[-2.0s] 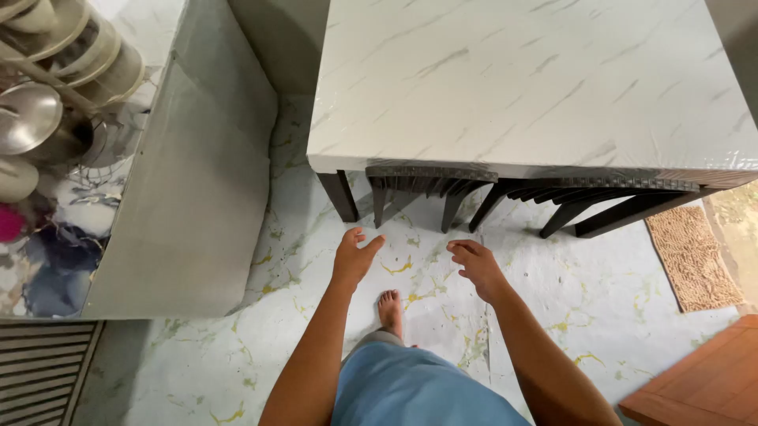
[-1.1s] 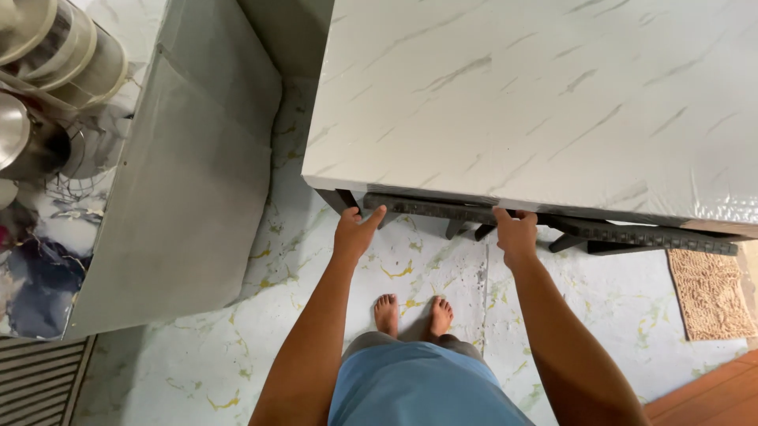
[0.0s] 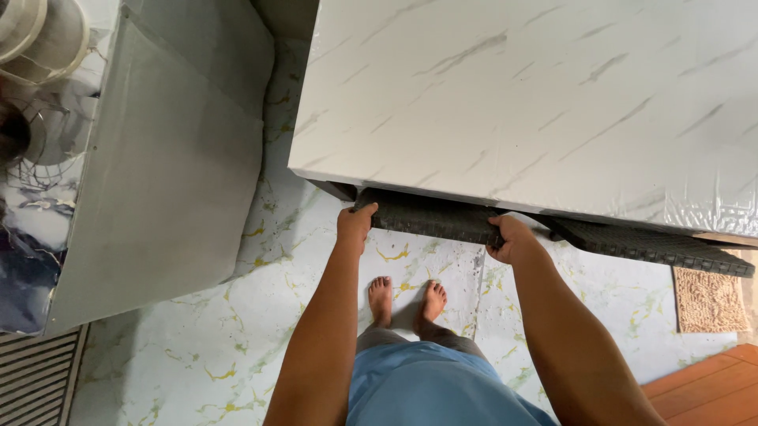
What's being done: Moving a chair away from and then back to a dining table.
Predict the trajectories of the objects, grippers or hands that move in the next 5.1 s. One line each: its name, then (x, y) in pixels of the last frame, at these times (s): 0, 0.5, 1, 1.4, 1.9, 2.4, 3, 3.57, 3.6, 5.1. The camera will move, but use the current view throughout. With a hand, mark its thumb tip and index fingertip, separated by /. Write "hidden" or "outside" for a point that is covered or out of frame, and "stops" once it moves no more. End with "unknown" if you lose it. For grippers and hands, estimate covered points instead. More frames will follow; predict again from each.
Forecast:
dark woven plastic chair: (431, 214) (424, 253) (413, 288) (413, 305) (437, 320) (429, 340) (411, 366) (378, 384) (376, 383) outside
left hand: (375, 203)/(369, 213) (368, 250)/(362, 261) (362, 297)/(356, 308) (361, 314)/(354, 326) (378, 339)/(371, 340) (370, 367)/(361, 372) (352, 392)/(344, 402) (321, 410)/outside (320, 410)/outside outside
right hand: (490, 218)/(493, 227) (485, 268)/(485, 278) (482, 317)/(481, 324) (478, 342)/(477, 353) (492, 372)/(491, 383) (484, 391)/(485, 406) (464, 425)/outside outside outside outside

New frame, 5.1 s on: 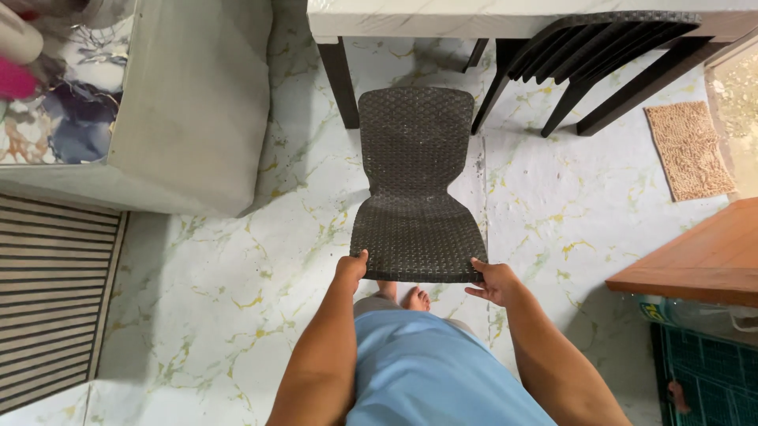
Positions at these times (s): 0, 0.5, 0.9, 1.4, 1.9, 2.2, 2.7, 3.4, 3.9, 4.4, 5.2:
dark woven plastic chair: (415, 189) (411, 199) (396, 211) (384, 220) (383, 225) (384, 226) (393, 236) (391, 264) (377, 287) (367, 307) (347, 331)
left hand: (367, 250)/(359, 264) (364, 259)/(355, 272) (342, 266)/(338, 282) (325, 268)/(320, 284) (323, 274)/(319, 288) (324, 278)/(319, 291) (334, 289)/(326, 299) (333, 320)/(326, 329) (316, 337)/(307, 346) (301, 339)/(293, 348) (278, 366)/(271, 370)
right hand: (472, 260)/(471, 269) (470, 274)/(469, 281) (445, 292)/(443, 295) (426, 305)/(424, 309) (424, 312)/(424, 317) (427, 317)/(423, 323) (437, 330)/(436, 332) (441, 357)/(438, 359) (418, 379)/(417, 384) (391, 401)/(389, 407) outside

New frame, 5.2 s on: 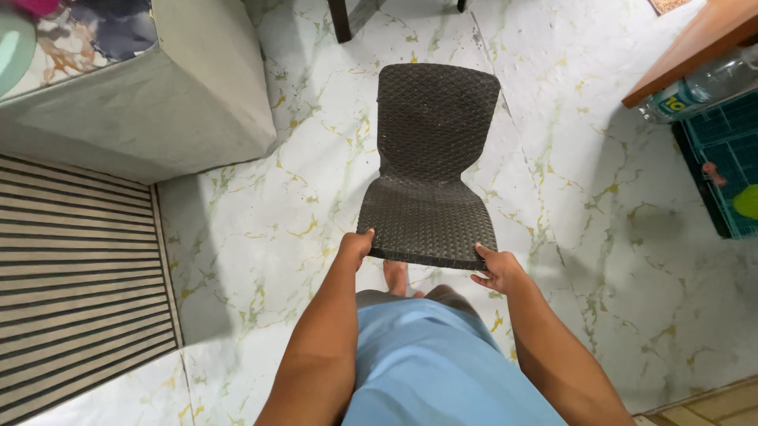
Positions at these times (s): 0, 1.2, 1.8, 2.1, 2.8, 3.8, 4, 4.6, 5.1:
dark woven plastic chair: (429, 172) (431, 205) (415, 214) (405, 218) (395, 222) (364, 253) (359, 257) (327, 278) (309, 283)
left hand: (373, 229)/(365, 242) (375, 260)/(368, 274) (349, 252)/(340, 263) (336, 252)/(329, 266) (326, 242)/(321, 260) (287, 269)/(283, 281) (279, 278)/(275, 291) (251, 277)/(244, 286) (241, 277)/(241, 281)
right hand: (476, 246)/(475, 253) (480, 279)/(476, 285) (447, 290)/(446, 299) (431, 294)/(431, 305) (421, 294)/(423, 307) (360, 339)/(361, 347) (353, 346)/(353, 354) (310, 361)/(311, 369) (277, 351)/(268, 363)

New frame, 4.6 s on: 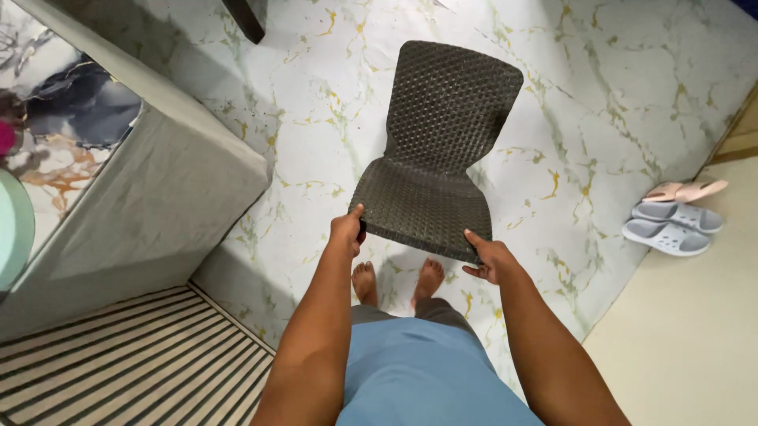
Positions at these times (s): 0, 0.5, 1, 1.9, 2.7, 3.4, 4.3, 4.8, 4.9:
dark woven plastic chair: (432, 157) (419, 171) (419, 167) (408, 166) (388, 176) (362, 171) (311, 151) (290, 169) (286, 170)
left hand: (362, 204)/(360, 217) (356, 204)/(356, 212) (358, 212)/(358, 219) (354, 206)/(353, 209) (318, 208)/(318, 211) (294, 207)/(279, 211) (272, 212)/(296, 212) (286, 236)/(273, 229) (280, 229)/(271, 226)
right hand: (466, 231)/(467, 244) (429, 246)/(425, 264) (425, 248)/(425, 260) (420, 239)/(429, 245) (381, 253)/(386, 274) (340, 244)/(365, 224) (257, 216)/(269, 179) (255, 232)/(254, 178) (248, 231)/(250, 175)

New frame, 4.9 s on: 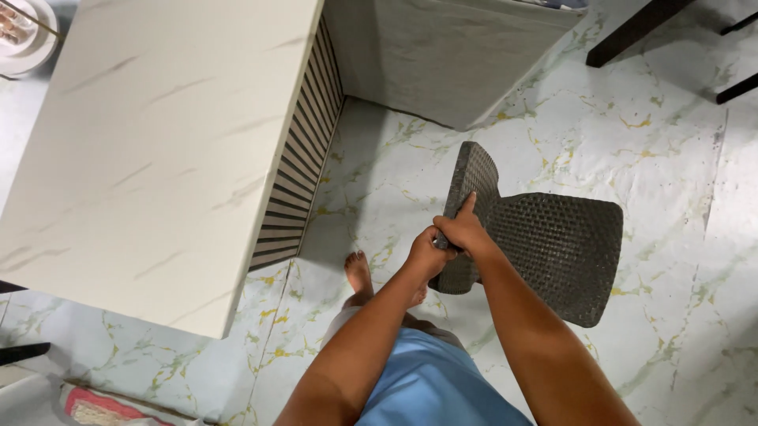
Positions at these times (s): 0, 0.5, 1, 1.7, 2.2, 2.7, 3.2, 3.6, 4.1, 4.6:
dark woven plastic chair: (516, 238) (507, 222) (493, 203) (469, 174) (447, 159) (418, 159) (393, 147) (391, 152) (397, 149) (390, 152)
left hand: (457, 253)/(452, 240) (442, 229)/(440, 215) (422, 204)/(417, 192) (387, 175)/(383, 163) (364, 151)/(357, 144) (332, 125)/(316, 124) (307, 117)/(284, 135) (309, 122)/(284, 148) (315, 125)/(291, 145) (295, 121)/(284, 128)
right hand: (437, 220)/(482, 195) (424, 198)/(469, 174) (403, 175)/(448, 150) (366, 147)/(406, 120) (343, 126)/(378, 97) (322, 86)/(361, 61) (328, 71)/(336, 45) (332, 72)/(326, 32) (326, 81)/(326, 33) (306, 92)/(307, 42)

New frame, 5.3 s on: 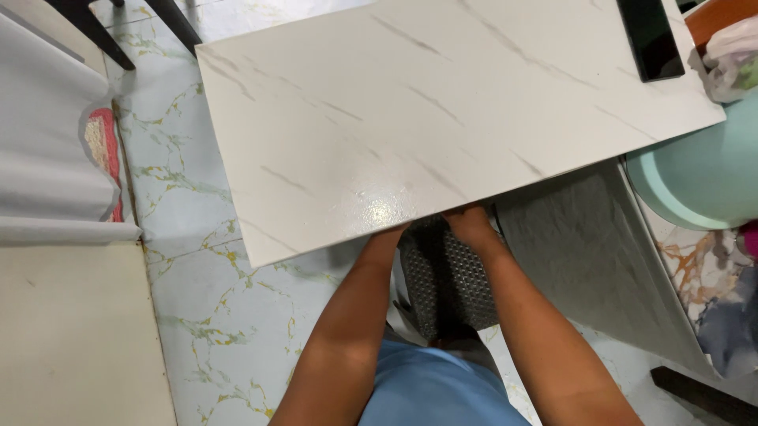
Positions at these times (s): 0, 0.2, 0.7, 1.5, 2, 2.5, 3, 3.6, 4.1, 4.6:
dark woven plastic chair: (441, 260) (442, 258) (450, 249) (404, 177) (404, 177) (404, 177) (404, 177) (404, 177) hidden hidden
left hand: (414, 193)/(404, 178) (415, 194)/(407, 178) (427, 208)/(409, 195) (521, 327)/(511, 318) outside outside outside outside outside outside
right hand: (442, 207)/(452, 194) (442, 208)/(450, 196) (466, 219)/(477, 209) (610, 376)/(605, 364) outside outside outside outside outside outside

